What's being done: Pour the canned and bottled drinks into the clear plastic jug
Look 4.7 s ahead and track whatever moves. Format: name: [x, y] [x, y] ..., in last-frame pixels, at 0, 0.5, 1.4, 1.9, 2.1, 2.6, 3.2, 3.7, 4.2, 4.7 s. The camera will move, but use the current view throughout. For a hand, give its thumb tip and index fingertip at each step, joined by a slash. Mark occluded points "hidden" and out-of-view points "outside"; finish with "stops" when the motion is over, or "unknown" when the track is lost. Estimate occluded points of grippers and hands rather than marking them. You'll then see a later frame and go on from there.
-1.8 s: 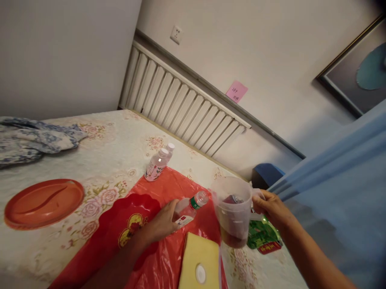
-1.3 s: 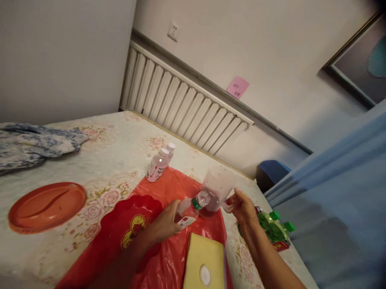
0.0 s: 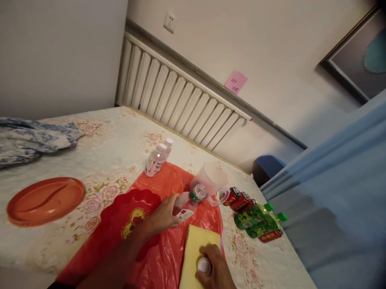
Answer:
white-capped tea bottle with green neck band: [189, 204] [190, 212] [191, 212] [190, 212] [190, 212] [193, 211] [204, 219] [257, 255] [264, 245] [249, 216]
white bottle cap: [204, 266] [210, 241] [209, 200] [207, 201] [206, 201] [206, 199] [222, 205] [280, 235] [280, 232] [259, 206]
left hand: [180, 219]/[184, 199] [180, 226]/[187, 204] [181, 227]/[188, 209] unknown
right hand: [204, 273]/[198, 257] [210, 234]/[208, 233] [209, 201]/[206, 193] [207, 202]/[203, 195] [206, 203]/[203, 196] [197, 215]/[207, 196] [191, 236]/[198, 215] [240, 267]/[241, 239] [254, 247]/[257, 234] [241, 219]/[247, 215]

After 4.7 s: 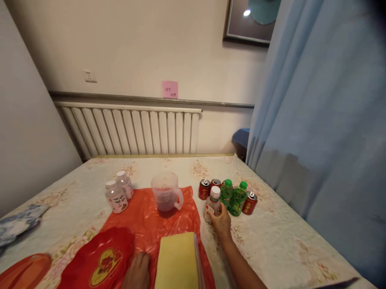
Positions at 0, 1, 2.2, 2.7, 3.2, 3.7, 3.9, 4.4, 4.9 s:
white bottle cap: [215, 191] [215, 183] stops
right hand: [210, 210]/[218, 202] [212, 227]/[207, 217] [212, 221]/[207, 212] [212, 222]/[207, 212] [212, 221]/[207, 212] [212, 221]/[207, 212] [212, 221]/[207, 212] [213, 222]/[207, 212] [215, 223]/[211, 215]

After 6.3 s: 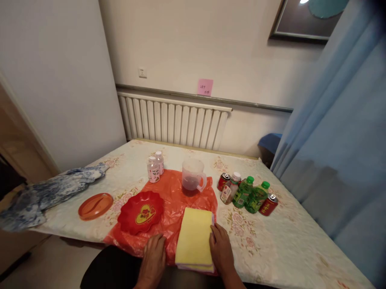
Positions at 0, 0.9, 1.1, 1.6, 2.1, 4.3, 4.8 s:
small bottle with pink label: [153, 170] [153, 170] [153, 170] [153, 170] [153, 170] [160, 180] [176, 207]
left hand: [162, 247]/[167, 239] [177, 249]/[182, 245] [177, 250]/[183, 244] [175, 240]/[180, 236] [169, 222]/[172, 216] [164, 180]/[157, 175] [178, 211]/[172, 199]

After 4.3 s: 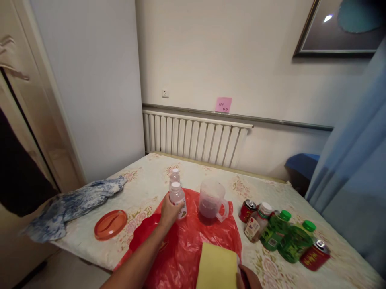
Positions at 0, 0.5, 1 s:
small bottle with pink label: [177, 201] [195, 241] [210, 268]
left hand: [181, 203]/[175, 195] [198, 246]/[190, 229] [210, 267]/[202, 247]

